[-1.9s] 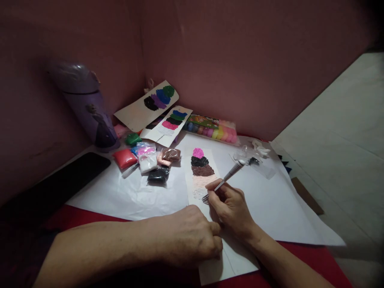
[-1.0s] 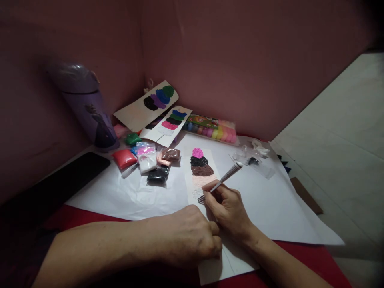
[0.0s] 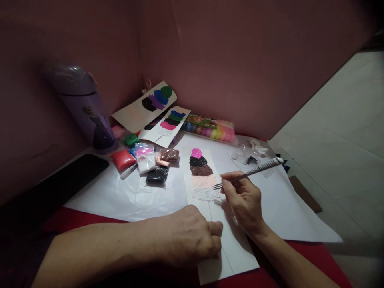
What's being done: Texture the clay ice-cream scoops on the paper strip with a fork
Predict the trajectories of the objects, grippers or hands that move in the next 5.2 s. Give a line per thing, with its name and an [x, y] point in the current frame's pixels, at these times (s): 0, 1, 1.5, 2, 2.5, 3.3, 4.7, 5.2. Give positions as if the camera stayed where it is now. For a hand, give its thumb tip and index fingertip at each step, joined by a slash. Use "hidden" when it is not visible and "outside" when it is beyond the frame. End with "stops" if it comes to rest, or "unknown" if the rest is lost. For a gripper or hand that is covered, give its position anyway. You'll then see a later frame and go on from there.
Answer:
metal fork with striped handle: [247, 174] [240, 171] [237, 172] [231, 176] [228, 177] [227, 178] [238, 174] [239, 173]
right hand: [224, 180]/[222, 179] [225, 181]/[223, 180] [224, 183]/[221, 181] [218, 185]/[215, 185] [215, 186]/[212, 188] [215, 189]/[212, 189] [220, 181]/[217, 182] [224, 184]/[222, 185]

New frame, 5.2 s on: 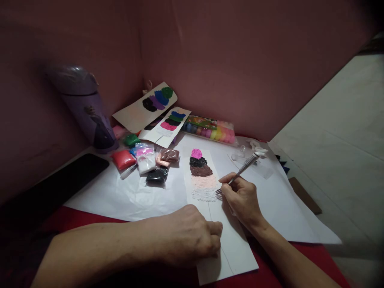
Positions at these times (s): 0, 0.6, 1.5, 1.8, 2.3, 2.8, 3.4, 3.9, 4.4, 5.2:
metal fork with striped handle: [238, 174] [237, 174] [233, 174] [234, 174] [239, 173] [243, 170] [250, 168] [252, 172] [245, 179] [229, 189]
right hand: [224, 185]/[221, 185] [226, 185]/[223, 189] [224, 186]/[222, 191] [224, 185]/[223, 190] [228, 182]/[226, 187] [231, 180]/[226, 180] [230, 171]/[226, 175] [233, 171]/[224, 177] [226, 180]/[218, 190] [212, 191]/[206, 196]

